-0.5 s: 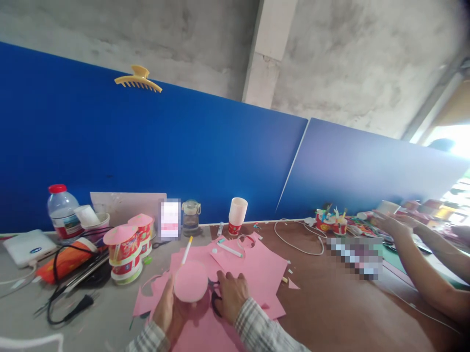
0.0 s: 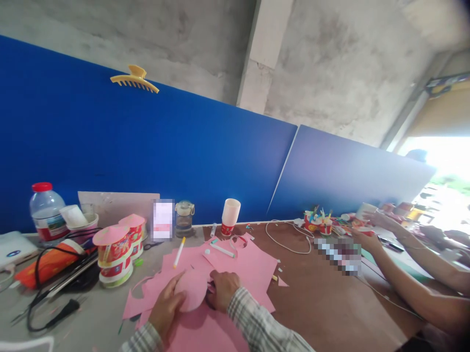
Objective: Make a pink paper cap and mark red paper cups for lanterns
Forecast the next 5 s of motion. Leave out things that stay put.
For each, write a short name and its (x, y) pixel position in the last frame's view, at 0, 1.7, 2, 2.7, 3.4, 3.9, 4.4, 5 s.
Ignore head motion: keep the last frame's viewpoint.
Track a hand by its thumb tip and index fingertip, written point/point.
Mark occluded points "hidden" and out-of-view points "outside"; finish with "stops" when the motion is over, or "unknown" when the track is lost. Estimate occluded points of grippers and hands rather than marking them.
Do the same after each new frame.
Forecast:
pink paper circle: (191, 289) (198, 295) (200, 297) (197, 285) (189, 287) stops
black-handled scissors: (211, 286) (217, 296) stops
white marker with green end: (222, 250) (215, 246) (215, 247) (219, 260) (203, 284) hidden hidden (205, 291)
left hand: (189, 292)/(188, 270) (191, 288)/(194, 283) (192, 288)/(196, 282) (186, 280)/(187, 279) (178, 281)/(180, 280) unknown
right hand: (209, 295)/(211, 282) (215, 245)/(216, 240) (218, 243)/(219, 239) (219, 249)/(213, 247) (202, 282)/(196, 279) unknown

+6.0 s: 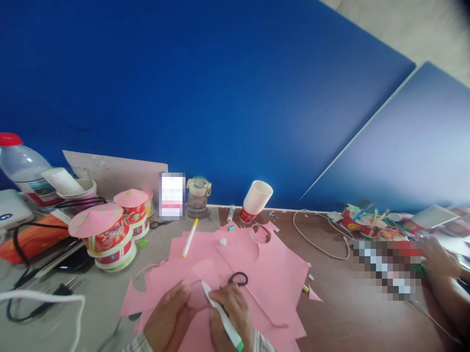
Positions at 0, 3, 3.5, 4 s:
white marker with green end: (222, 315) (238, 228) (226, 301) (243, 292)
green marker cap: (231, 228) hidden (206, 297) hidden
right hand: (212, 304)/(209, 301) (232, 228)/(231, 218) (208, 309)/(215, 282) (233, 294)/(227, 275)

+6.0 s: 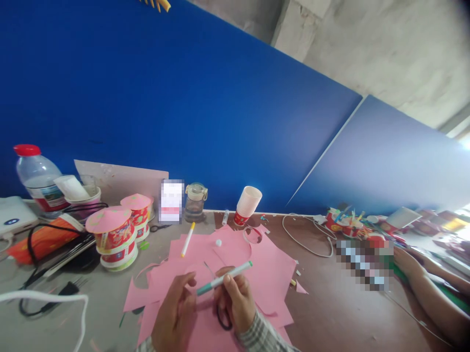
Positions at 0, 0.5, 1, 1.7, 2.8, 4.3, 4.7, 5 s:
pink paper circle: (201, 283) (201, 283) (201, 283) (201, 283) (196, 274) (190, 267) stops
black-handled scissors: (220, 296) (220, 296) (220, 296) (220, 296) (224, 289) (236, 281) stops
white marker with green end: (225, 277) (225, 236) (199, 239) stops
green marker cap: (203, 289) (213, 233) (200, 229) stops
left hand: (193, 296)/(196, 277) (175, 290)/(191, 272) (191, 292)/(179, 259) (194, 291)/(189, 267) (184, 280)/(183, 262) (182, 273)/(179, 281) stops
right hand: (226, 276)/(217, 276) (216, 235)/(215, 232) (200, 224)/(200, 220) (210, 297)/(205, 326) (228, 301)/(224, 283) (231, 293)/(228, 282) (230, 290)/(224, 286) (234, 292)/(225, 290)

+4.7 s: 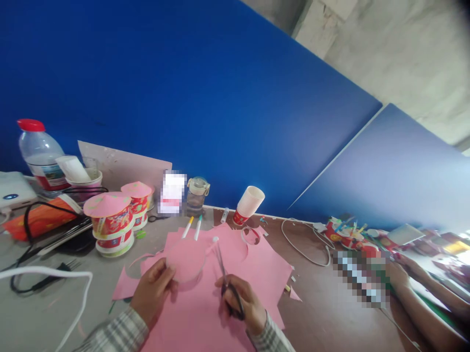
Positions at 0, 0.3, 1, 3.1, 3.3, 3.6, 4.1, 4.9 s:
pink paper circle: (185, 258) (186, 260) (185, 258) (206, 282) (206, 280) (207, 278) (207, 286) (185, 258)
black-handled scissors: (225, 281) (229, 280) hidden (235, 273) (234, 274) (230, 276) (231, 274) (216, 294)
left hand: (177, 265)/(176, 272) (178, 266)/(176, 272) (177, 266)/(177, 270) (198, 289)/(198, 283) (197, 290)/(200, 269) (197, 291)/(196, 267) (191, 284)/(195, 268) (178, 268)/(179, 251)

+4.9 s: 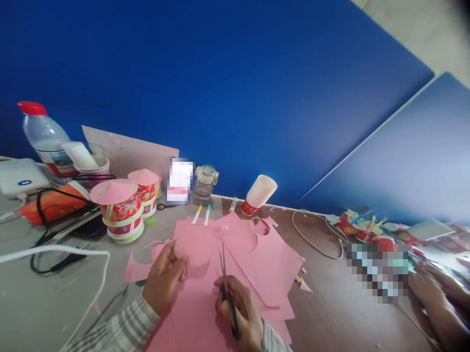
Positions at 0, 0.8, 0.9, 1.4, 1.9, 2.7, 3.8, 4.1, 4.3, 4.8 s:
pink paper circle: (194, 247) (198, 252) (197, 252) (198, 252) (198, 252) (198, 253) (198, 250) (202, 255) (211, 264) (214, 281)
black-handled scissors: (225, 285) (213, 294) (212, 294) (211, 293) (212, 292) (211, 291) (236, 259) (227, 272) stops
left hand: (187, 257)/(187, 240) (190, 261)/(190, 240) (189, 261)/(189, 241) (190, 262)/(189, 242) (190, 263)/(189, 241) (190, 262)/(189, 244) (190, 261)/(189, 243) (194, 265)/(194, 244) (202, 273)/(202, 249) (211, 288)/(212, 266)
right hand: (222, 300)/(217, 287) (212, 319)/(206, 303) (212, 318)/(206, 303) (211, 316)/(205, 301) (210, 314)/(205, 298) (209, 313)/(206, 297) (231, 274)/(235, 252) (229, 275)/(233, 251) (233, 275)/(230, 263) (224, 279)/(222, 280)

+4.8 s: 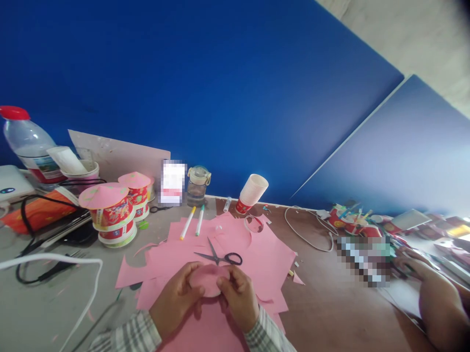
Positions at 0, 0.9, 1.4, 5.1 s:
small white round piece: (218, 227) (218, 227) (218, 227) (227, 233)
left hand: (205, 287)/(207, 266) (204, 299)/(204, 297) (203, 281)/(200, 278) (203, 290)/(198, 253)
right hand: (218, 278)/(217, 279) (213, 297)/(215, 272) (222, 291)/(219, 268) (228, 228)/(223, 230)

